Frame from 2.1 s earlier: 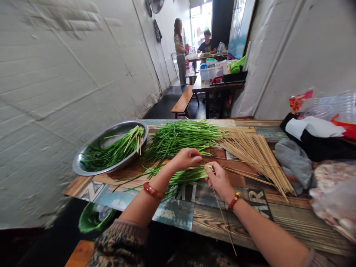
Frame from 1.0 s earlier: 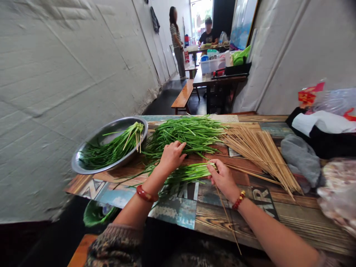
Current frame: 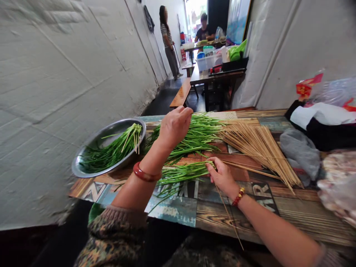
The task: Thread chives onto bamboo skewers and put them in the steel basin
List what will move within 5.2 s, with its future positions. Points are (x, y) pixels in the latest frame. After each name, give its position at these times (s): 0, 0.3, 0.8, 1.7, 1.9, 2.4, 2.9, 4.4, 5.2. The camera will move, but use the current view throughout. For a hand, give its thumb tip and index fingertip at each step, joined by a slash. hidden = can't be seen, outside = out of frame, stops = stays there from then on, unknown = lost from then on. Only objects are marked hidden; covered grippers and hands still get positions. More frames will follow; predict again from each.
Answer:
bamboo skewer threaded with chives: (192, 171) (192, 170) (192, 170) (194, 170) (194, 170) (192, 170) (191, 171) (198, 167) (200, 167)
single chive stalk: hidden hidden hidden hidden hidden (184, 121) (165, 150) (196, 151) (201, 153)
left hand: (190, 116)/(191, 118) (188, 136)/(188, 136) (189, 139)/(189, 139) (203, 137)/(202, 136) (205, 138)/(204, 137) (189, 121)/(191, 120) (187, 135)/(187, 139) (195, 151)/(197, 149) (198, 154)/(199, 154)

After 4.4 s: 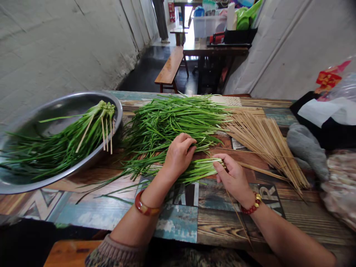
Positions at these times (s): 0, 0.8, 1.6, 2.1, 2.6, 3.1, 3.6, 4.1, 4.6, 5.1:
single chive stalk: (196, 147) (203, 151) (208, 156) (210, 156) (209, 156) (209, 156) (209, 156) (210, 157) (209, 157) (210, 161)
left hand: (195, 147)/(198, 144) (200, 152)/(202, 153) (208, 156)/(210, 158) (210, 158)/(210, 161) (211, 158)/(209, 162) (210, 158)/(210, 162) (211, 158)/(209, 161) (211, 159)/(210, 162) (211, 159)/(209, 162) (212, 162)/(210, 166)

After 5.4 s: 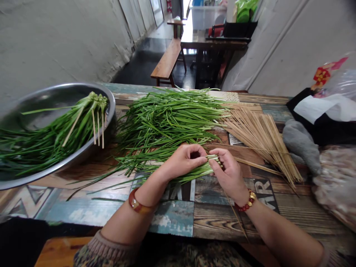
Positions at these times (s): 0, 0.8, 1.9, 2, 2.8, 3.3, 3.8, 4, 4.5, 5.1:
single chive stalk: hidden hidden (193, 140) (193, 140) (191, 137) (197, 144) (204, 151) stops
left hand: (209, 160)/(207, 162) (205, 158)/(204, 161) (189, 142)/(191, 144) (191, 142)/(191, 143) (190, 139)/(192, 140) (195, 144)/(197, 148) (202, 152)/(204, 156) stops
right hand: (210, 161)/(210, 154) (209, 160)/(208, 160) (207, 160)/(205, 155) (208, 160)/(204, 155) (207, 162)/(203, 158) (207, 163)/(204, 156) stops

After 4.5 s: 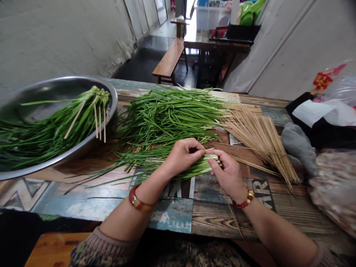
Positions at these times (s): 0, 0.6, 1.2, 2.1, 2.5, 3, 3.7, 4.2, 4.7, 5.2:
single chive stalk: hidden hidden hidden hidden hidden (198, 143) (201, 143) (202, 145) (202, 147) (205, 150)
left hand: (203, 151)/(205, 155) (205, 151)/(207, 154) (204, 151)/(207, 155) (203, 152)/(206, 155) (202, 150)/(204, 154) (197, 143)/(197, 144) (199, 146)/(203, 142) (201, 146)/(201, 149) (201, 148)/(201, 151) (204, 150)/(204, 153)
right hand: (209, 159)/(206, 154) (210, 158)/(206, 153) (209, 159)/(210, 144) (210, 157)/(210, 149) (210, 157)/(210, 153) (209, 157)/(209, 153) (210, 157)/(210, 153) (210, 158)/(209, 153) (209, 158)/(208, 153) (209, 159)/(206, 153)

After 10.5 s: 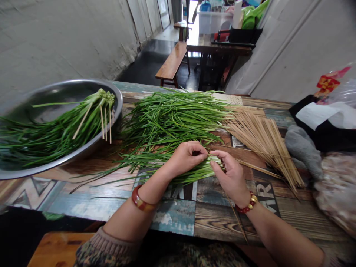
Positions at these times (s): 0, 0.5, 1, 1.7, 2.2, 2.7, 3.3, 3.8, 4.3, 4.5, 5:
bamboo skewer threaded with chives: (199, 169) (199, 169) (201, 166) (194, 160) (179, 173) (164, 196) (165, 199) (182, 196) (184, 192) (180, 188) (184, 183)
left hand: (207, 155)/(209, 160) (207, 157)/(209, 160) (207, 155)/(204, 158) (214, 154)/(205, 153) (211, 148)/(204, 149) unknown
right hand: (212, 162)/(210, 155) (213, 162)/(210, 156) (217, 157)/(214, 147) (221, 162)/(213, 163) (231, 147)/(221, 158) (223, 159)/(212, 165) (222, 163)/(218, 170) (225, 162)/(224, 172) (223, 160)/(222, 170) (224, 160)/(218, 164) (232, 157)/(225, 165)

